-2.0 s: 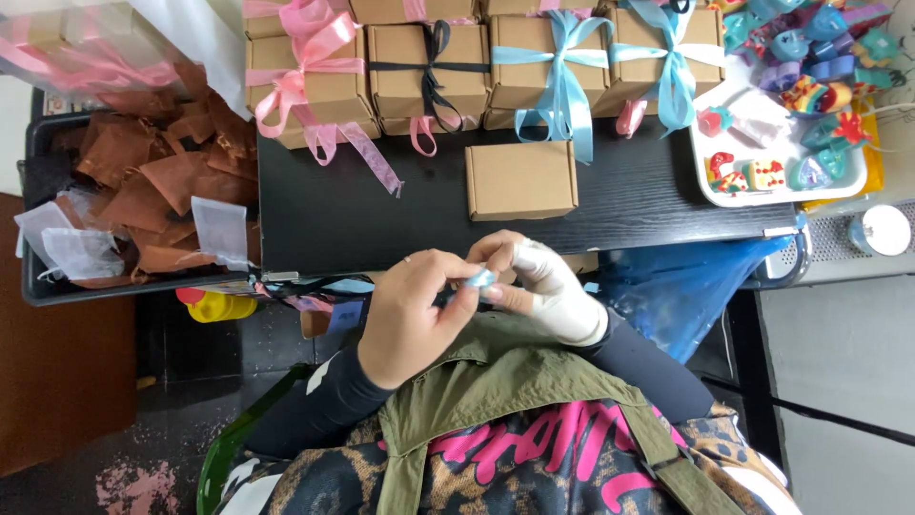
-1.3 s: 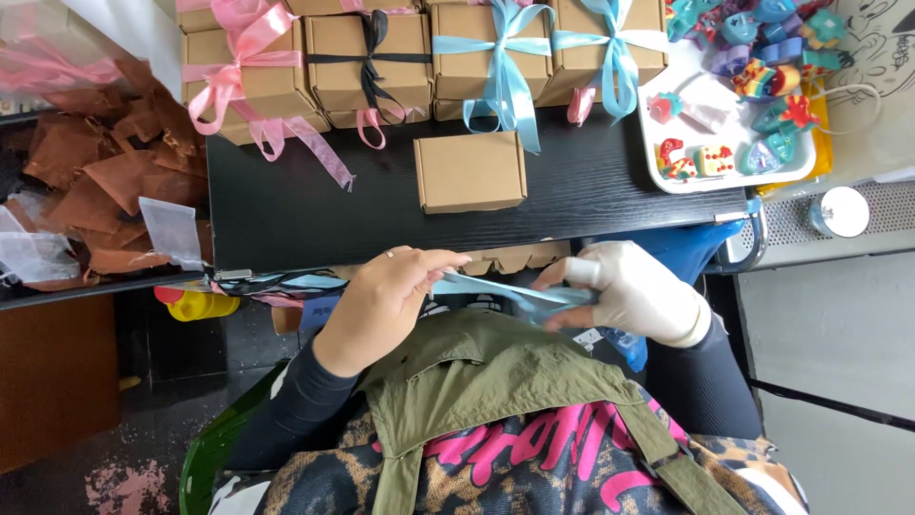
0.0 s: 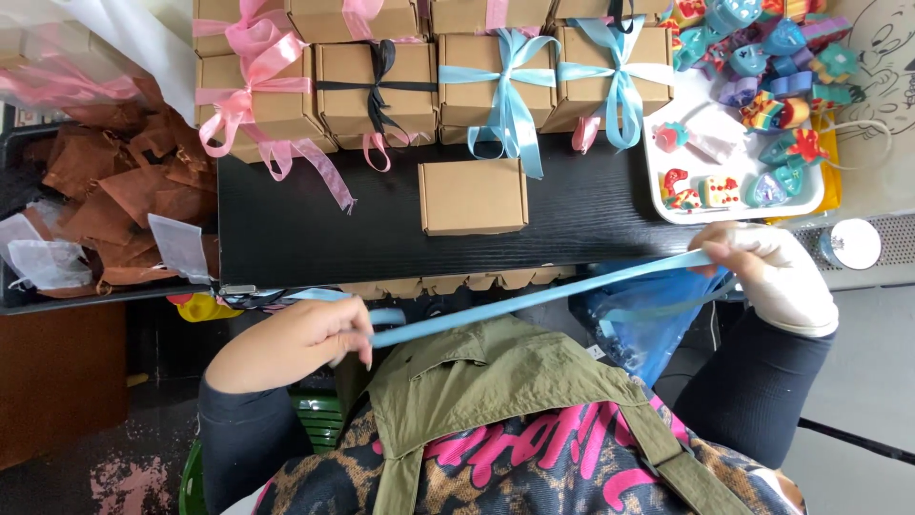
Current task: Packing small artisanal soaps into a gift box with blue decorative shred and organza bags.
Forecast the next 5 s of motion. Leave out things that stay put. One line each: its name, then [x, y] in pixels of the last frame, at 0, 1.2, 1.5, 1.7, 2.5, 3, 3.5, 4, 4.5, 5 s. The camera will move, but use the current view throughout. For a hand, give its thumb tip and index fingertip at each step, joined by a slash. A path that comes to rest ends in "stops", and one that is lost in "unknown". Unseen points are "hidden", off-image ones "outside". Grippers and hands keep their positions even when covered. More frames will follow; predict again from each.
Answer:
small brown cardboard gift box: [473, 197] [488, 219] [468, 235] [462, 245] [447, 253] [472, 233] [466, 236] [466, 236] [478, 239] [475, 243]
light blue satin ribbon: [536, 298] [454, 290] [466, 312] [485, 314] [517, 259] [526, 217] [506, 230] [523, 276] [505, 219] [504, 218]
left hand: [364, 338]/[359, 339] [431, 282]/[463, 272] [441, 248]/[463, 249] [428, 245]/[444, 231] [423, 225]/[427, 212] [453, 239]/[410, 181] [389, 270]/[382, 282] [488, 257]/[506, 226] [511, 299]/[489, 181] [502, 306]/[486, 178]
right hand: [714, 252]/[713, 274] [498, 273]/[523, 193] [471, 301]/[511, 224] [525, 271]/[545, 216] [555, 245]/[557, 261] [545, 198]/[565, 198] [517, 243]/[528, 213] [491, 235]/[490, 231] [511, 233]/[527, 237] [517, 235]/[516, 193]

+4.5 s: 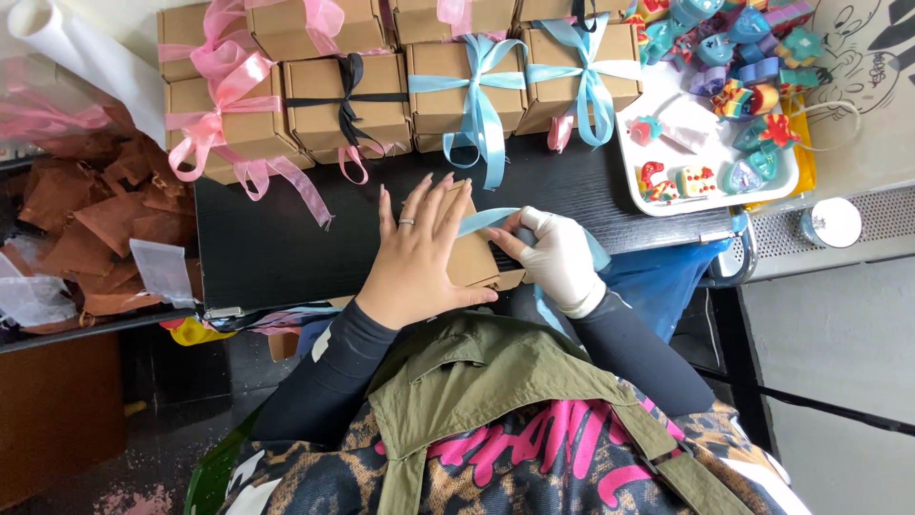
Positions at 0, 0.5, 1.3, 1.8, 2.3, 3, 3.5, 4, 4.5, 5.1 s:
small brown cardboard gift box: [457, 243] [455, 247] [466, 244] [455, 239] [455, 235] [452, 229] [469, 240] [482, 252] [489, 255] [499, 256]
light blue satin ribbon: [483, 220] [482, 219] [539, 221] [534, 217] [504, 232] [458, 249] [465, 257] [460, 273] [480, 264] [491, 263]
left hand: [496, 300]/[463, 184] [487, 307]/[459, 182] [496, 304]/[511, 224] [483, 299]/[498, 219] [485, 291]/[491, 217] [497, 257]/[495, 209] [477, 236]/[456, 175] [465, 244]/[454, 184] [464, 250]/[467, 209] [469, 248]/[478, 208]
right hand: [491, 234]/[507, 236] [497, 235]/[492, 193] [605, 200]/[598, 186] [646, 176]/[642, 161] [640, 257]/[665, 256] [392, 377]/[398, 354] [469, 205]/[481, 186] [474, 230]/[477, 204] [496, 270]/[519, 269] [530, 278]/[526, 301]

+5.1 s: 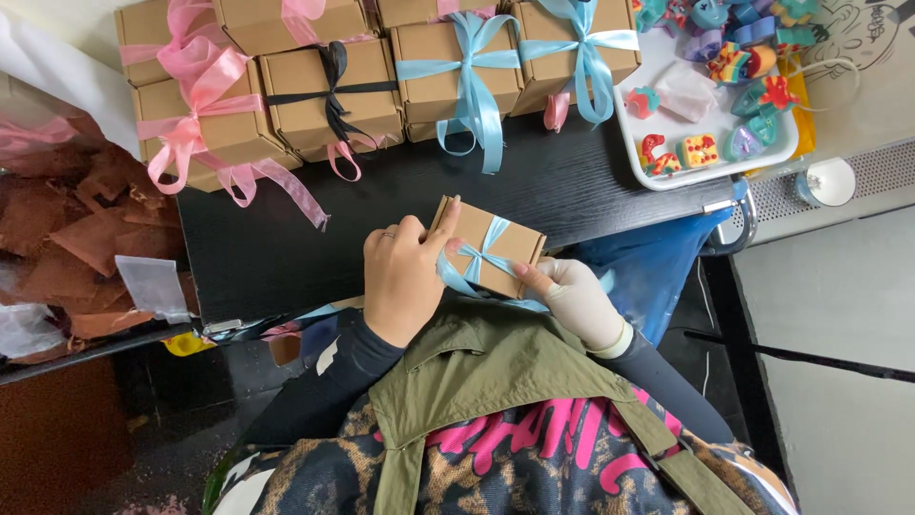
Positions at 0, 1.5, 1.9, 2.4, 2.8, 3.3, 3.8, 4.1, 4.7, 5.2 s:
small brown cardboard gift box: [486, 249] [512, 202] [455, 238] [463, 236] [461, 235] [464, 224] stops
light blue satin ribbon: [479, 256] [515, 212] [459, 252] [465, 237] [466, 237] [471, 227] stops
left hand: [454, 243]/[460, 202] [447, 280]/[464, 244] [428, 246]/[415, 211] [439, 237]/[391, 187] [446, 238]/[393, 189] [504, 295]/[510, 261] [460, 259]/[455, 236] [342, 170]/[337, 153] [453, 226]/[442, 219] [446, 212]/[450, 206]
right hand: [520, 269]/[518, 292] [560, 188]/[532, 189] [500, 251]/[505, 257] [493, 224]/[516, 240] [495, 210]/[506, 231] [501, 204]/[512, 228] [504, 203]/[508, 227] [500, 203]/[506, 226] [504, 209]/[507, 230] [501, 239]/[509, 251]

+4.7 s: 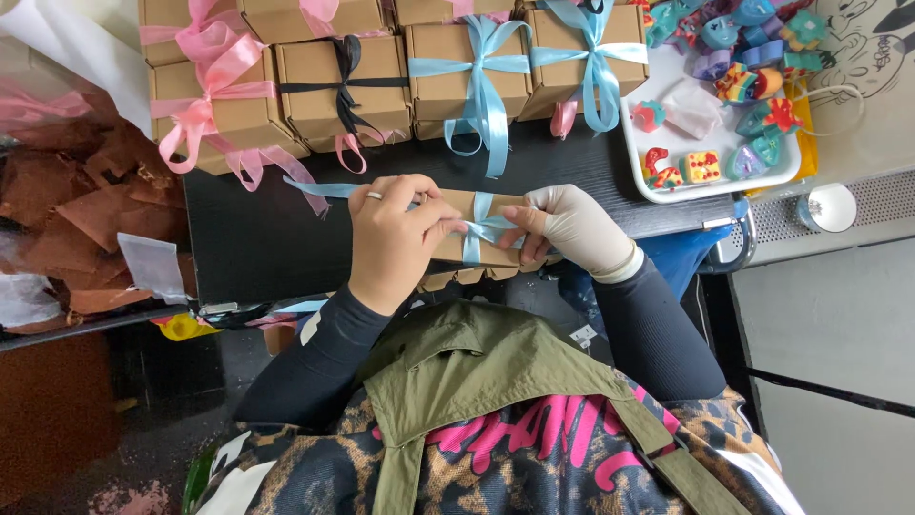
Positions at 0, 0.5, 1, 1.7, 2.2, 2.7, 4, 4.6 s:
left hand: [462, 226]/[451, 218] [456, 212]/[460, 206] [469, 224]/[457, 212] [493, 234]/[469, 237] [490, 231]/[474, 234] [485, 234]/[473, 235] [481, 262]/[467, 201] [440, 248]/[413, 250]
right hand: [511, 212]/[513, 234] [508, 241]/[515, 253] [519, 209]/[520, 217] [519, 181]/[556, 160] [492, 251]/[492, 226] [501, 259]/[508, 255] [513, 257]/[519, 257] [495, 239]/[516, 210]

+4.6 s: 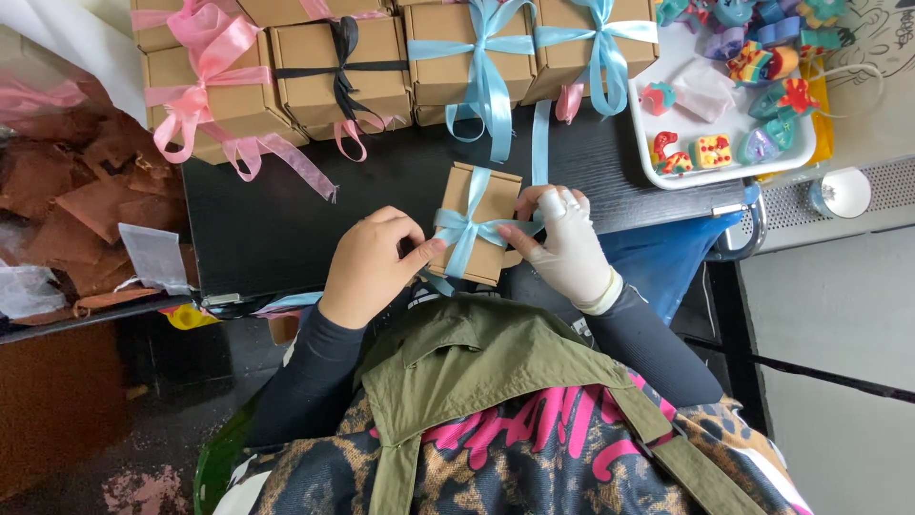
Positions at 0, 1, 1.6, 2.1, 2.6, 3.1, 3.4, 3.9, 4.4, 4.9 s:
left hand: [445, 245]/[417, 246] [429, 263]/[426, 255] [447, 248]/[414, 242] [437, 222]/[415, 218] [412, 266]/[411, 272] [455, 240]/[477, 206] [463, 229]/[475, 192] [459, 223]/[436, 211] [472, 229]/[481, 187] [463, 236]/[453, 168]
right hand: [501, 235]/[522, 205] [497, 259]/[470, 222] [494, 249]/[468, 224] [494, 250]/[467, 225] [494, 251]/[465, 225] [499, 249]/[469, 227] [500, 247]/[470, 226] [504, 218]/[502, 209] [528, 224]/[550, 224] [462, 235]/[472, 237]

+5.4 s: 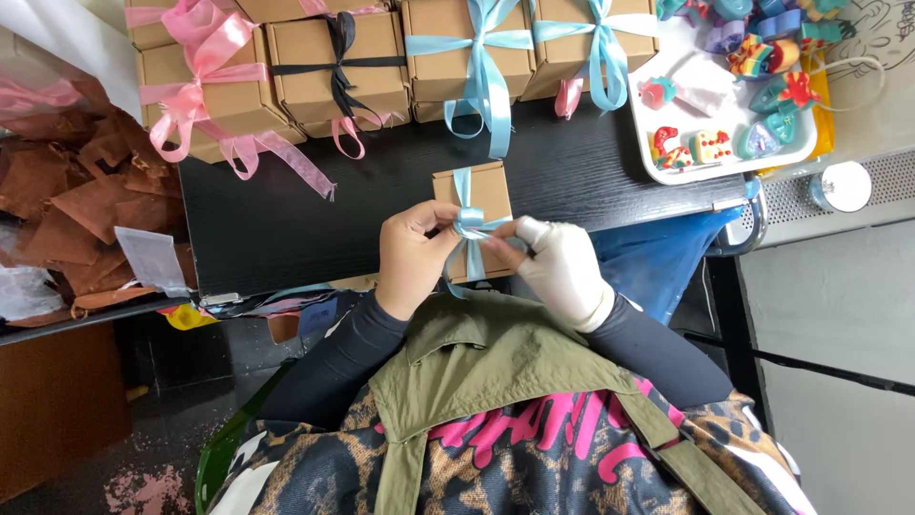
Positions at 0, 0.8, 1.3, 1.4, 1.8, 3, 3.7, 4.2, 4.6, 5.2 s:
small brown cardboard gift box: [475, 220] [475, 220] [475, 220] [475, 220] [480, 212] [484, 211] [474, 281] hidden hidden hidden
light blue satin ribbon: [470, 225] [481, 226] [478, 228] [477, 228] [477, 220] [490, 228] [493, 295] hidden hidden hidden
left hand: [466, 223]/[469, 216] [484, 232]/[482, 220] [476, 238]/[459, 214] [474, 239]/[454, 211] [415, 220]/[390, 204] [427, 244]/[410, 197] [469, 288]/[474, 237] [458, 261]/[474, 238] [478, 262]/[491, 240] [494, 256]/[511, 232]
right hand: [487, 248]/[498, 242] [485, 229]/[510, 212] [485, 229]/[495, 230] [486, 227]/[495, 230] [519, 203]/[534, 218] [499, 263]/[491, 194] [488, 238]/[458, 208] [533, 250]/[543, 248] [574, 238]/[587, 224] [578, 202]/[582, 188]

